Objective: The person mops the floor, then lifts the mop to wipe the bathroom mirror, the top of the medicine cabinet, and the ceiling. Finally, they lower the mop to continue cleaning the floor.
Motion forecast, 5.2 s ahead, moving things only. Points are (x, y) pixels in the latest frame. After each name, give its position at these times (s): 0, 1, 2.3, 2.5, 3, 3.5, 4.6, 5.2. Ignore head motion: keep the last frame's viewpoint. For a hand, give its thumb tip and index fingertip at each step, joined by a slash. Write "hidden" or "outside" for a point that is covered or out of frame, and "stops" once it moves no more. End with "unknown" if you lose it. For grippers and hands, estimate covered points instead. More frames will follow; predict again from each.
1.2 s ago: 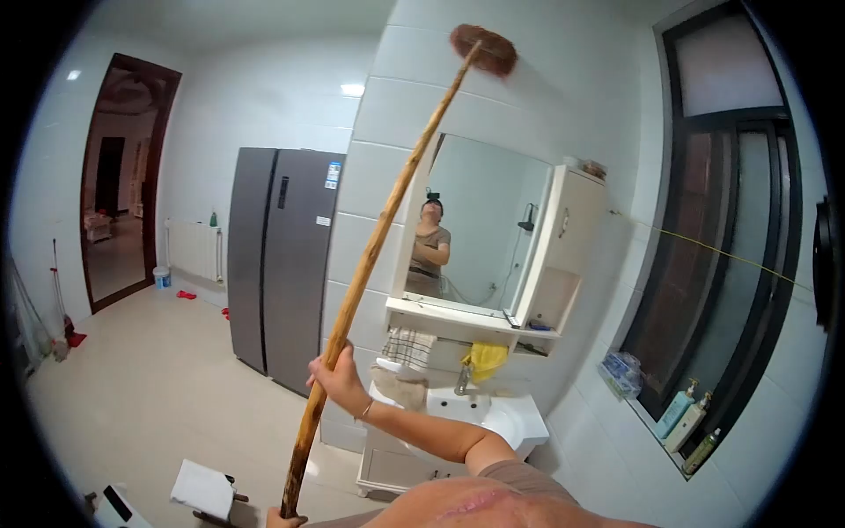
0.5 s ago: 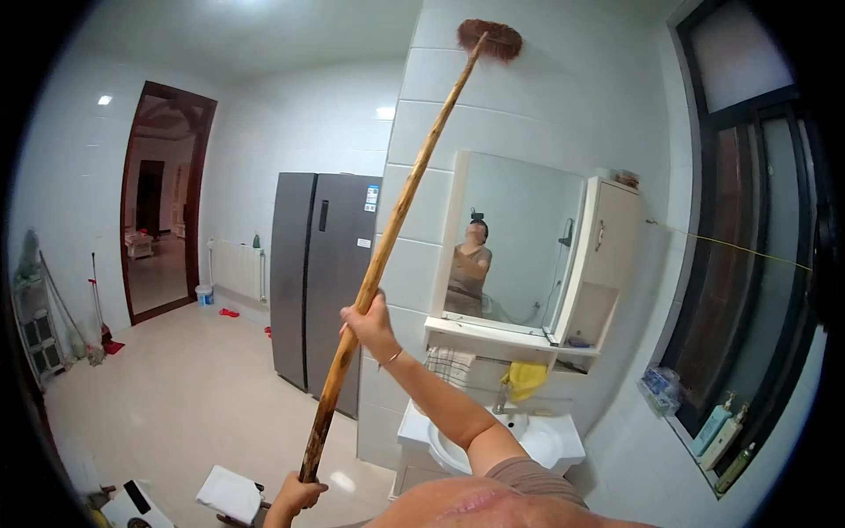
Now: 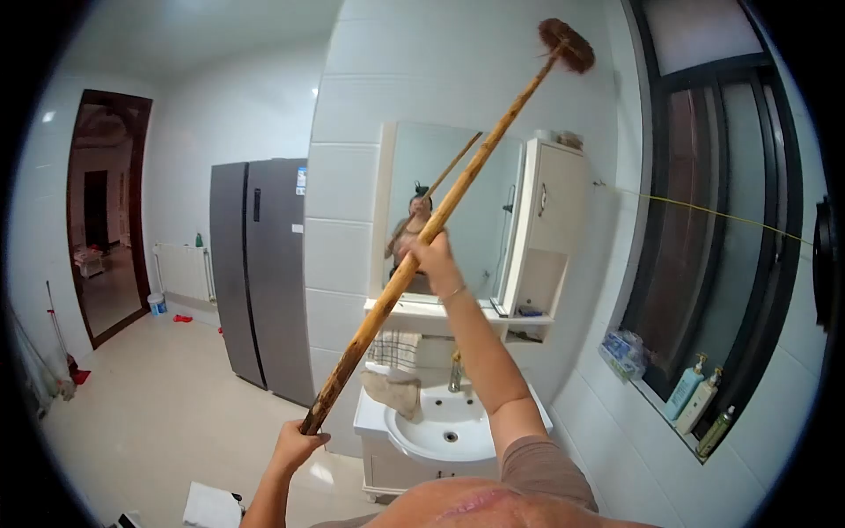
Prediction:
long wooden-handled mop with reddish-brown head: (436, 222) (281, 316) (392, 304) (374, 329) (300, 361) (259, 349) (261, 449) (266, 494)
left hand: (327, 437)/(313, 440) outside (265, 501)/(255, 499) (255, 527)/(246, 527) outside outside unknown
right hand: (405, 237)/(414, 231) (231, 425)/(243, 404) (334, 348)/(347, 334) (303, 384)/(316, 367) (226, 457)/(236, 438) (217, 391)/(229, 372) (208, 439)/(205, 437) (225, 507)/(221, 505)

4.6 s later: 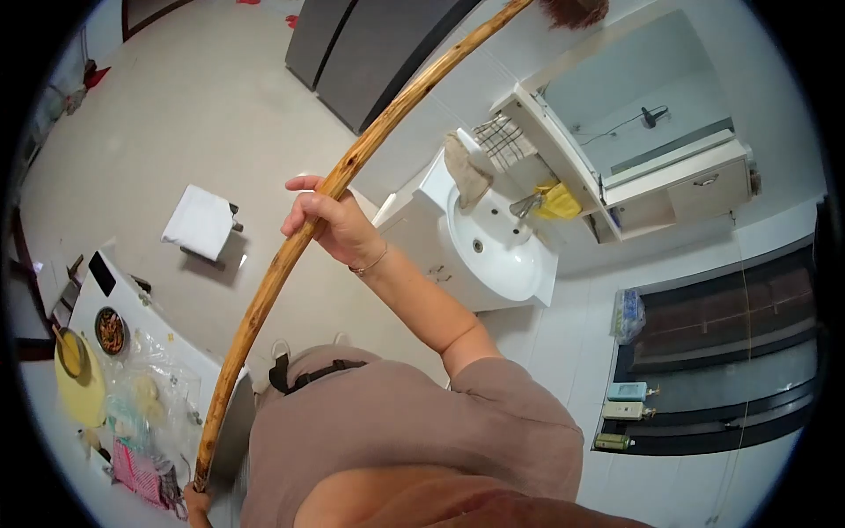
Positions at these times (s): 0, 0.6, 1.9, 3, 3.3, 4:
long wooden-handled mop with reddish-brown head: (330, 189) (304, 245) (276, 310) (262, 321) (264, 317) (268, 260)
left hand: (211, 492)/(201, 484) outside outside outside outside (148, 483)/(145, 490)
right hand: (308, 193)/(294, 181) (270, 285)/(261, 276) (273, 283)/(276, 286) (258, 284)/(261, 287) (260, 284)/(263, 287) (276, 246)/(280, 246)

